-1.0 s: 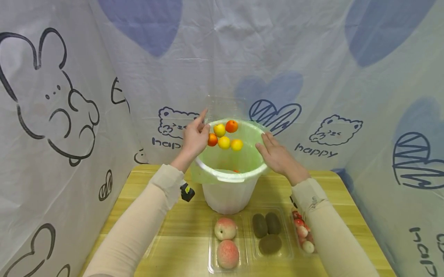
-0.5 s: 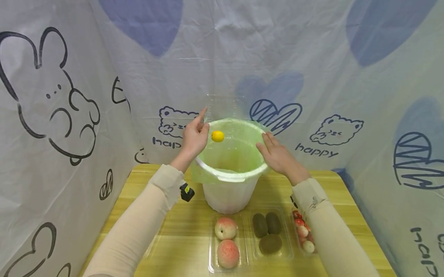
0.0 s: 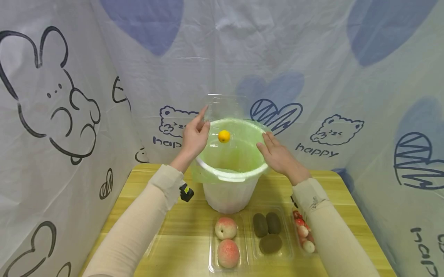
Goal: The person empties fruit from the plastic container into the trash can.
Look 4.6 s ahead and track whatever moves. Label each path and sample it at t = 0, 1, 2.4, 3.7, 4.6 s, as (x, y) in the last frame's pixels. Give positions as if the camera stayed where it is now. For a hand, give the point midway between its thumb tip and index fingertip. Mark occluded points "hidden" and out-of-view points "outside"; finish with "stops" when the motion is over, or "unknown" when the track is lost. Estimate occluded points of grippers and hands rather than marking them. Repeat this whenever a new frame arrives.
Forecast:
clear plastic container: (224, 122) (221, 120) (184, 140) (181, 206) (185, 231)
left hand: (207, 114) (205, 114) (174, 133) (168, 190) (173, 223)

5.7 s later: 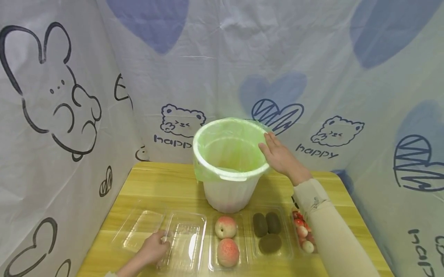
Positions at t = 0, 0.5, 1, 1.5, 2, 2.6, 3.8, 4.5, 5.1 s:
left hand: (173, 234) (172, 233) (170, 227) (186, 220) (206, 224) (211, 226) stops

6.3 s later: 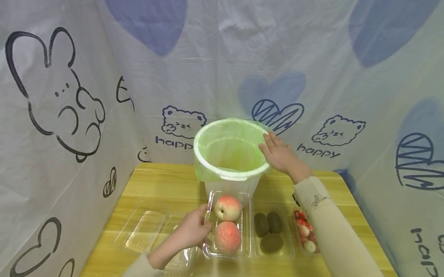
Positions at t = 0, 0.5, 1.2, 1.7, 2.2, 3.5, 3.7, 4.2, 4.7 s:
clear plastic container: (228, 225) (226, 216) (227, 215) (229, 217) (229, 209) (227, 127) stops
pink and yellow peach: (228, 209) (226, 199) (227, 198) (229, 200) (228, 190) (221, 117) (221, 115) stops
pink peach: (228, 237) (227, 229) (227, 230) (227, 233) (226, 223) (227, 141) (225, 139) stops
left hand: (211, 210) (208, 203) (210, 201) (211, 203) (212, 193) (209, 127) (209, 125) (209, 122) (207, 120)

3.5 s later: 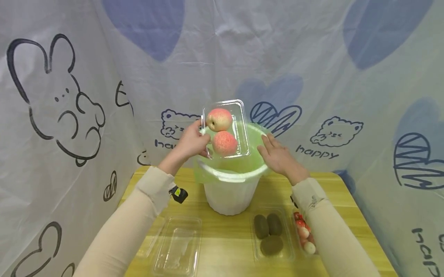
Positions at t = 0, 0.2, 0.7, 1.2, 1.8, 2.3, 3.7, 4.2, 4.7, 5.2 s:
clear plastic container: (225, 129) (224, 129) (226, 126) (225, 126) (225, 126) (226, 126) (219, 122) (215, 124) (217, 147) (222, 166)
pink and yellow peach: (219, 119) (219, 118) (219, 116) (218, 116) (227, 120) (231, 120) (230, 169) stops
left hand: (208, 130) (207, 128) (207, 125) (205, 122) (206, 124) (208, 121) (202, 118) (196, 123) (200, 140) (205, 154)

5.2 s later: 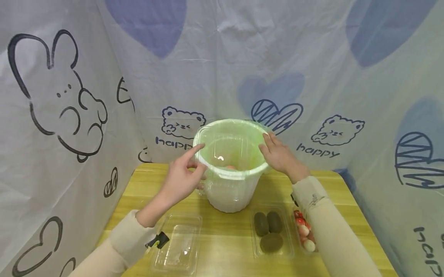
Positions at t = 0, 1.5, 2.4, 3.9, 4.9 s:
clear plastic container: (222, 165) (228, 224) (232, 244) (233, 253) (232, 253)
left hand: (205, 153) (211, 205) (214, 229) (212, 238) (186, 151)

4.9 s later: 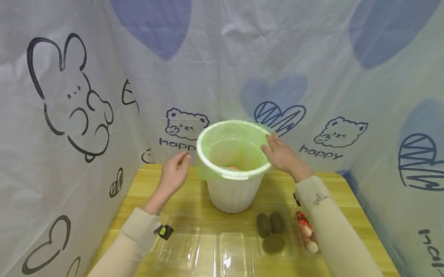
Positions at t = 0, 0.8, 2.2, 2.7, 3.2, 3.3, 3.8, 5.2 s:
clear container of small red and white fruit: (311, 232) (311, 232) (311, 232) (311, 232) (311, 232) (311, 232) (313, 235) (315, 191)
left hand: (190, 153) (203, 132) unknown
right hand: (261, 139) (276, 142) (287, 192) (298, 196) (318, 206) (320, 209) (318, 225) (321, 185)

